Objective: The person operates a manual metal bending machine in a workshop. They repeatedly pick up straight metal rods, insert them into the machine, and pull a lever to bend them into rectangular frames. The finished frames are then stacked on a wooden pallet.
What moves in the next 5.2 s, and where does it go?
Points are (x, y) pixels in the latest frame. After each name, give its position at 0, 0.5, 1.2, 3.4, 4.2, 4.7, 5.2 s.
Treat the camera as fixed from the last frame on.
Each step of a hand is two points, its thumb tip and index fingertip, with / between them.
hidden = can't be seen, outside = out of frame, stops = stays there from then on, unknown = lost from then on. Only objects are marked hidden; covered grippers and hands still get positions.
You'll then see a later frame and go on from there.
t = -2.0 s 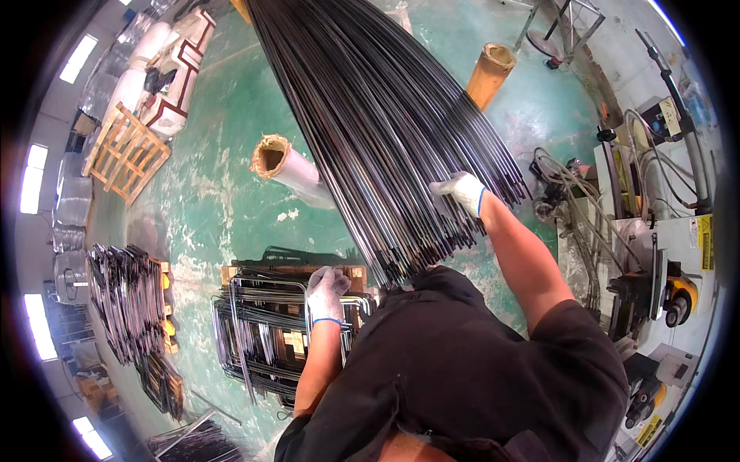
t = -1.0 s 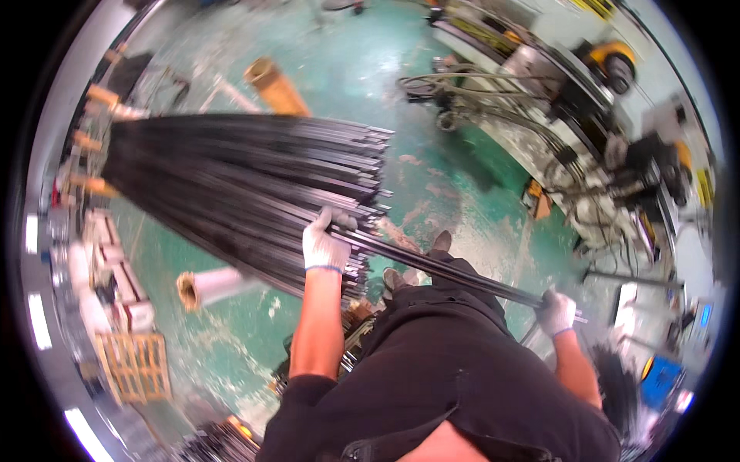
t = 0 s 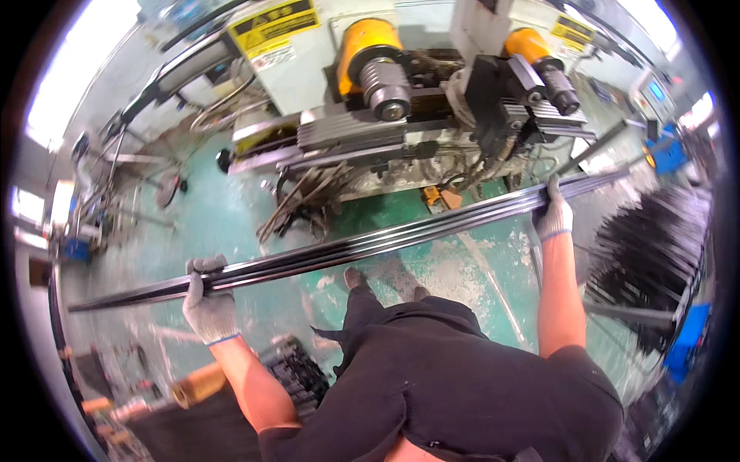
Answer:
bundle of dark metal rods: (376, 243) (371, 146) (427, 117) (335, 167) (457, 105) stops
left hand: (194, 276)/(195, 260) (211, 176)/(225, 170) (237, 153)/(248, 147) (138, 213)/(142, 210) (203, 226)/(217, 226) (317, 190)/(325, 191) (297, 184)/(310, 180)
right hand: (553, 178)/(544, 180) (457, 118)/(455, 120) (477, 106)/(477, 115) (477, 275)/(474, 279) (473, 238)/(468, 245) (485, 209)/(483, 218) (484, 274)/(479, 283)

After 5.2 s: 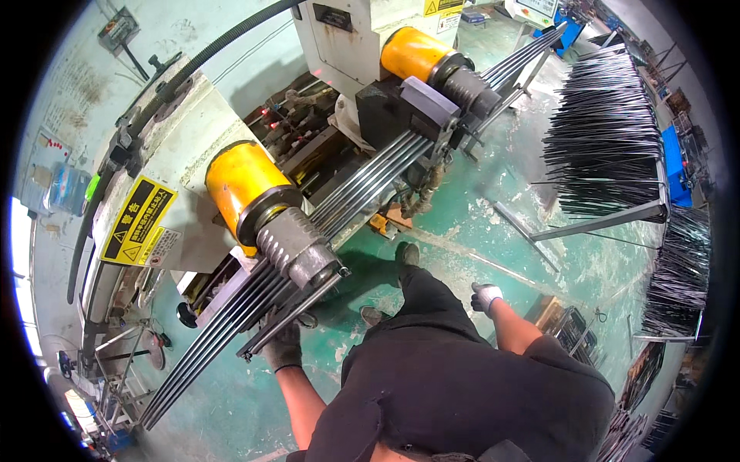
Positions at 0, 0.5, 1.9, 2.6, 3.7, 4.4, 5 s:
bundle of dark metal rods: (370, 181) (370, 181) (378, 178) (370, 186) (366, 189) (369, 192) (366, 206)
left hand: (266, 324)/(273, 311) (218, 360)/(223, 346) unknown
right hand: (472, 282)/(473, 290) (463, 241)/(463, 245) outside outside (392, 137)/(380, 132) (384, 153)/(378, 149) (385, 152)/(378, 150)

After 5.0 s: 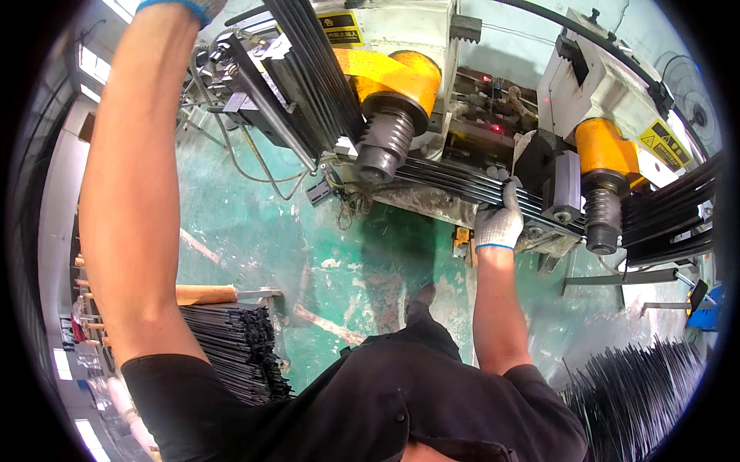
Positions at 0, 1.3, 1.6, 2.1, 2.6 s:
bundle of dark metal rods: (460, 184) (256, 446) (219, 449) (272, 450) (290, 446)
left hand: outside outside outside outside (383, 461)/outside
right hand: (518, 186)/(517, 180) (233, 371)/(245, 373) (237, 454)/(235, 452) (285, 452)/(283, 444) (295, 445)/(292, 437)

